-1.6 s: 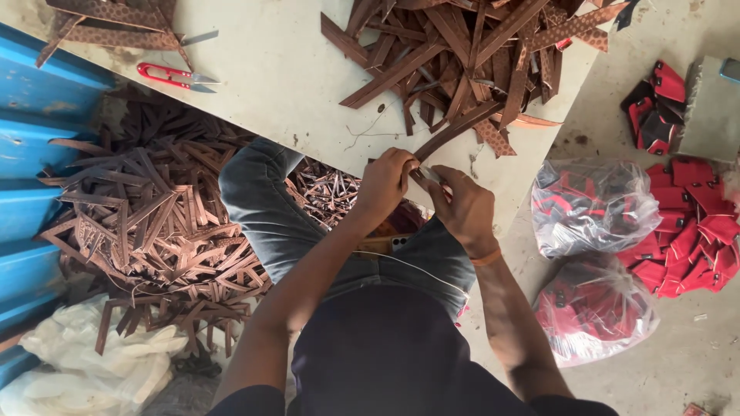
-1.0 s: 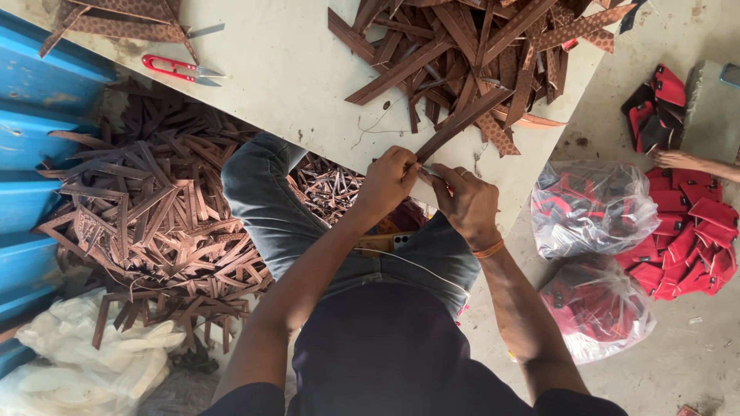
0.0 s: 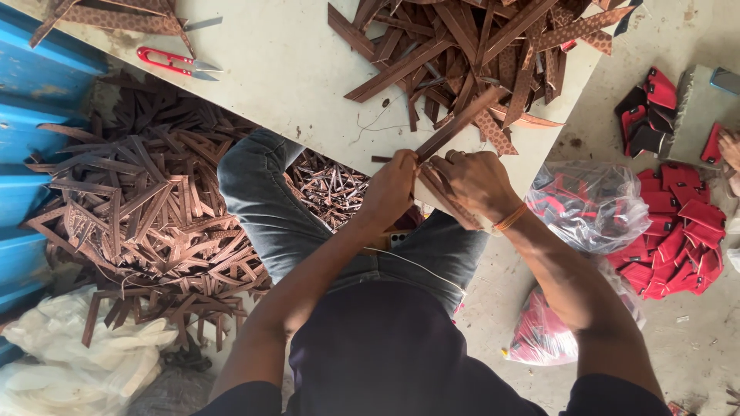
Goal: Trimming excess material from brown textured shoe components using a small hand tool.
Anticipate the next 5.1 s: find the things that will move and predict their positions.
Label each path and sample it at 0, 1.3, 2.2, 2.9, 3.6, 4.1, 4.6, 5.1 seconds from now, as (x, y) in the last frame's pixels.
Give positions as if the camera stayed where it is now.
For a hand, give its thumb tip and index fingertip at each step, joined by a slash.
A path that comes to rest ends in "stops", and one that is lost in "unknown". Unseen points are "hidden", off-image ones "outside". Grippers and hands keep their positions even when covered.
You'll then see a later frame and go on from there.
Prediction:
left hand: (416, 180)/(414, 163) (414, 163)/(407, 159) (414, 144)/(401, 157) (406, 146)/(397, 157) (408, 155)/(403, 153) (406, 151)/(402, 155) (402, 147)/(398, 154) (396, 152)/(394, 151)
right hand: (449, 187)/(440, 161) (434, 171)/(445, 174) (428, 174)/(443, 173) (428, 167)/(441, 169) (426, 173)/(438, 167) (424, 169)/(436, 169) (424, 167)/(435, 168) (417, 166)/(430, 166)

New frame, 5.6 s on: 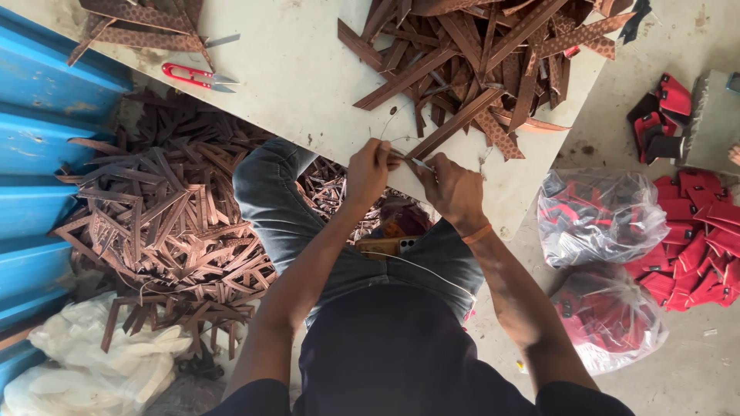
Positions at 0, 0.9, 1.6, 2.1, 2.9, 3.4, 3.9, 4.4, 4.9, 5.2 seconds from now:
small red-handled thread snips: (423, 166) (457, 218) (505, 110) (440, 200) (467, 187) (463, 180) (457, 181) (449, 183) (439, 180) (434, 176)
brown V-shaped shoe strap: (428, 144) (433, 189) (154, 198) hidden hidden hidden hidden hidden hidden hidden
brown V-shaped shoe strap: hidden hidden hidden (427, 171) (438, 150) (434, 153) (433, 151) (439, 156) stops
left hand: (393, 149)/(392, 155) (302, 182)/(307, 180) (230, 222)/(233, 213) (420, 174)/(420, 175) (424, 172)/(425, 164) (424, 174)/(422, 163) (432, 176)/(422, 162) (426, 167)/(421, 167) (424, 165)/(418, 167) (421, 175)/(417, 167)
right hand: (417, 169)/(429, 167) (449, 218)/(450, 213) (493, 107)/(505, 108) (428, 195)/(432, 190) (455, 184)/(458, 170) (452, 183)/(463, 174) (443, 176)/(443, 184) (446, 188)/(453, 173) (439, 184)/(441, 172) (438, 179)/(439, 170)

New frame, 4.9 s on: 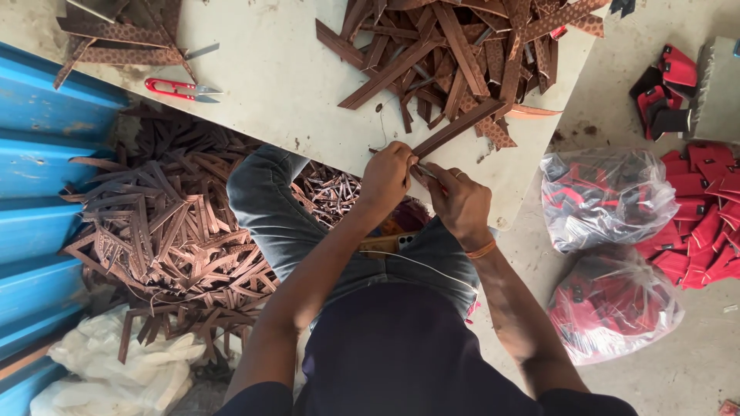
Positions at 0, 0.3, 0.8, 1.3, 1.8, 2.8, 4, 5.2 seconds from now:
small red-handled thread snips: (428, 173) (423, 169) (434, 174) (429, 168) (422, 165) (421, 163) (423, 166) (416, 164)
left hand: (414, 158)/(408, 161) (413, 168)/(408, 161) (406, 151)/(409, 153) (404, 153)/(407, 151) (399, 142)/(401, 147) (398, 150)/(400, 150) (402, 149)/(401, 150) (396, 146)/(394, 150)
right hand: (428, 177)/(430, 165) (427, 172)/(428, 163) (432, 172)/(430, 162) (427, 170)/(427, 160) (424, 169)/(427, 166) (420, 169)/(425, 162) (422, 173)/(429, 163) (416, 166)/(428, 159)

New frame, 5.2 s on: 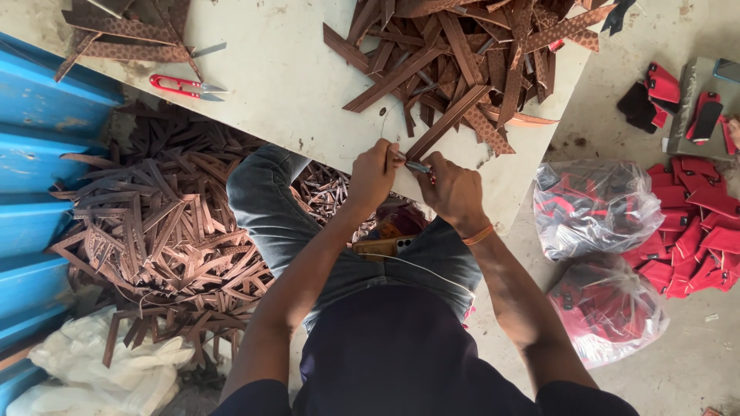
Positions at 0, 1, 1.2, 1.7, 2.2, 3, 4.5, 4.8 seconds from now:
small red-handled thread snips: (417, 168) (418, 164) (417, 162) (416, 164) (435, 197) (416, 229) (439, 191) (454, 194)
brown V-shaped shoe strap: (423, 144) (419, 137) (420, 136) (421, 140) (412, 179) (399, 186) (216, 244) (216, 244)
left hand: (398, 151)/(395, 154) (393, 152)/(393, 158) (394, 152)/(393, 157) (391, 148)/(392, 154) (372, 172)/(376, 181) (361, 197)/(372, 192) (355, 145)/(369, 153) (408, 196)/(411, 194)
right hand: (417, 169)/(430, 163) (415, 168)/(429, 161) (415, 166)/(429, 165) (419, 167)/(430, 168) (419, 197)/(428, 200) (421, 235)/(407, 211) (432, 192)/(427, 177) (444, 196)/(435, 179)

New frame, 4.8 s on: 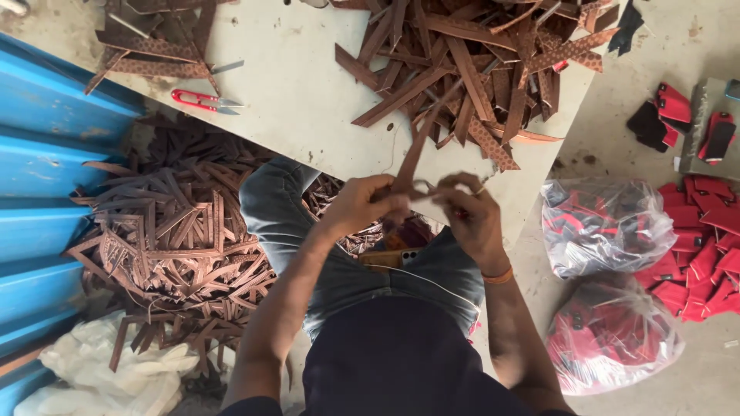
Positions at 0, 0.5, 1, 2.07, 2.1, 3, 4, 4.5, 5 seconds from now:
small red-handled thread snips: (451, 206) (519, 194) (457, 189) (451, 198) (451, 197) (438, 186) (443, 186) (439, 186) (435, 186)
brown V-shaped shoe strap: (406, 179) (431, 175) stops
left hand: (407, 207)/(410, 205) (403, 192)/(423, 166) (422, 190)/(419, 174) (419, 179)/(419, 176) (419, 180)/(419, 177) (419, 183)/(422, 179) (416, 183)/(419, 177) (415, 178)/(418, 177) (412, 176)/(414, 178)
right hand: (442, 207)/(433, 191) (515, 187)/(517, 179) (447, 191)/(460, 182) (435, 191)/(444, 175) (436, 189)/(443, 175) (436, 186)/(440, 179) (442, 188)/(442, 179) (444, 190)/(442, 183) (438, 188)/(437, 183)

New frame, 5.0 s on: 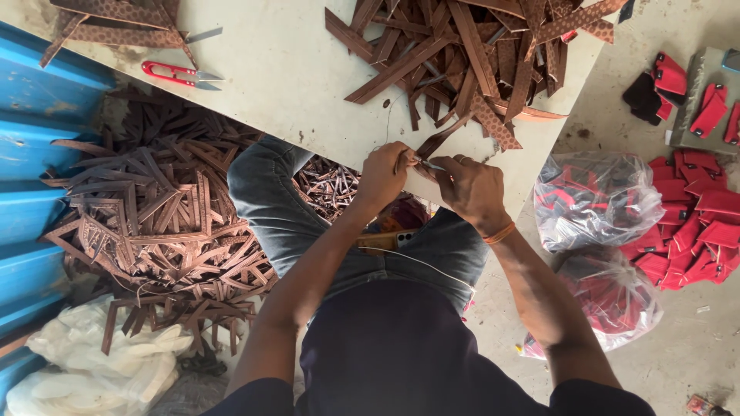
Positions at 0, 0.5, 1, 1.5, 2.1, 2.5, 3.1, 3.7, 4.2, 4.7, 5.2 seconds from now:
small red-handled thread snips: (432, 166) (436, 162) (437, 170) (425, 167) (420, 162) (421, 164) (418, 162) (432, 164) (474, 195) (400, 228) (380, 185)
brown V-shaped shoe strap: (428, 149) (426, 149) (426, 146) (424, 147) (421, 144) (421, 146) (418, 144) (412, 144) (496, 186) (403, 208) (364, 204)
left hand: (408, 155)/(409, 157) (406, 151)/(409, 155) (409, 161)/(408, 155) (399, 145)/(399, 157) (396, 148)/(403, 156) (397, 171)/(399, 159) (389, 146)/(385, 151) (376, 145)/(383, 150) (311, 183)/(316, 188) (327, 208)/(339, 208) (372, 208)/(368, 181)
right hand: (435, 169)/(435, 164) (435, 167)/(438, 163) (431, 172)/(442, 163) (421, 170)/(434, 169) (413, 166)/(428, 161) (417, 163)/(429, 159) (414, 164)/(426, 160) (417, 163)/(430, 155) (457, 194)/(460, 187) (399, 235)/(390, 217) (371, 182)/(367, 176)

